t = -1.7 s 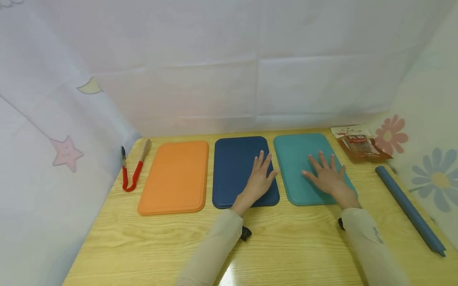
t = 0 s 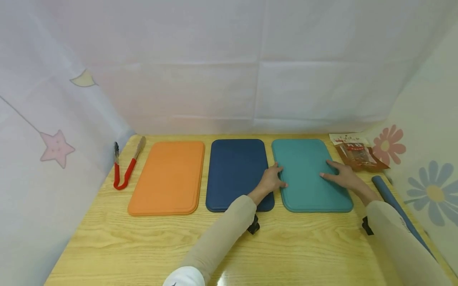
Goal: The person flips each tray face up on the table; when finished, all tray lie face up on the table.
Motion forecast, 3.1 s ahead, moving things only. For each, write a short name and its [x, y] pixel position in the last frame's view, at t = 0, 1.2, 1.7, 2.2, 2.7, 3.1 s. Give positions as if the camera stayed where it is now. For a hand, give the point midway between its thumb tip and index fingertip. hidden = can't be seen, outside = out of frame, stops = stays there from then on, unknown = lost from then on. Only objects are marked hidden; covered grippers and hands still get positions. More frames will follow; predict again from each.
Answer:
teal tray: [310, 174] [313, 173] [316, 172] [320, 170] [325, 168] [326, 166]
left hand: [280, 176] [278, 174] [279, 175] [284, 176] [295, 182] [307, 199]
right hand: [318, 167] [337, 156] [336, 153] [339, 149] [341, 142] [341, 140]

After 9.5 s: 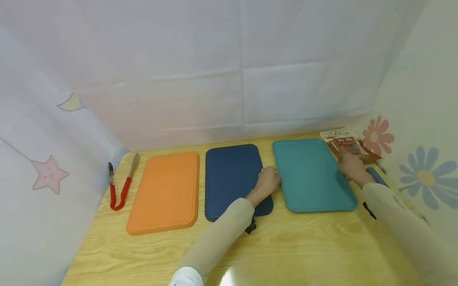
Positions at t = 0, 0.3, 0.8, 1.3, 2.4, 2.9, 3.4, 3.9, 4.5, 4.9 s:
navy blue tray: [237, 180] [237, 180] [237, 180] [237, 181] [237, 179] [237, 179] [240, 178] [242, 176] [244, 174] [244, 171]
left hand: [272, 176] [242, 169] [206, 179] [206, 176] [207, 175] [213, 188] [216, 208] [219, 211] [224, 213] [229, 212]
right hand: [333, 159] [318, 158] [263, 165] [251, 170] [259, 160] [258, 157] [259, 154] [258, 149] [256, 140] [251, 136]

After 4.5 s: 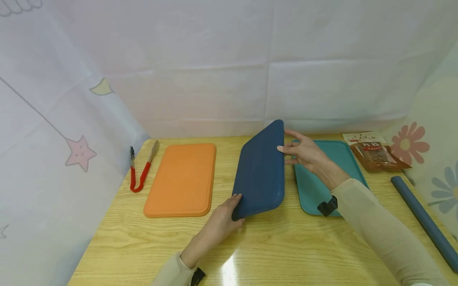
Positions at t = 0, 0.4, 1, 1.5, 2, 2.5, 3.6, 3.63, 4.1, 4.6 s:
navy blue tray: [260, 171] [261, 168] [259, 166] [257, 165] [253, 165] [251, 167] [252, 172] [252, 173] [257, 175] [262, 179]
left hand: [237, 207] [242, 207] [245, 207] [248, 204] [245, 197] [242, 195] [222, 175] [220, 174] [216, 160] [222, 172]
right hand: [276, 138] [271, 133] [264, 128] [254, 127] [247, 129] [262, 144] [266, 176] [267, 175] [278, 171] [285, 168]

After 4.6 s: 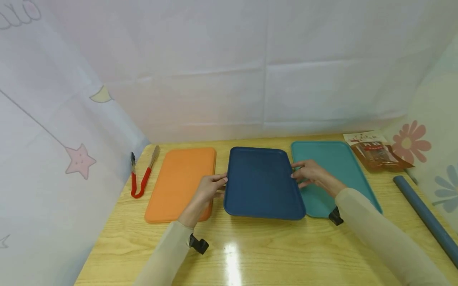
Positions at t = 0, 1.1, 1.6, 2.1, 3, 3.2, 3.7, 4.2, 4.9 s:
left hand: [222, 176] [224, 180] [226, 179] [192, 170] [163, 182] [161, 180] [162, 183] [163, 177] [165, 194]
right hand: [285, 170] [283, 164] [273, 168] [228, 160] [200, 180] [198, 179] [201, 175] [201, 165] [204, 159]

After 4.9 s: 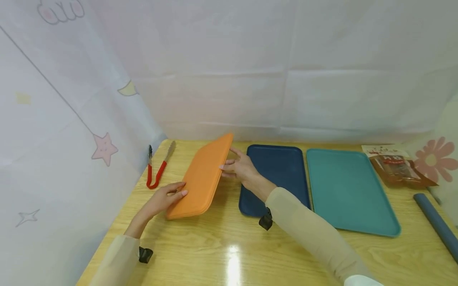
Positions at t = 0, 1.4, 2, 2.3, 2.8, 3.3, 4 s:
left hand: [179, 188] [180, 207] [188, 208] [189, 198] [176, 187] [161, 182] [165, 169]
right hand: [219, 157] [214, 147] [210, 140] [207, 139] [215, 164] [224, 178] [232, 173]

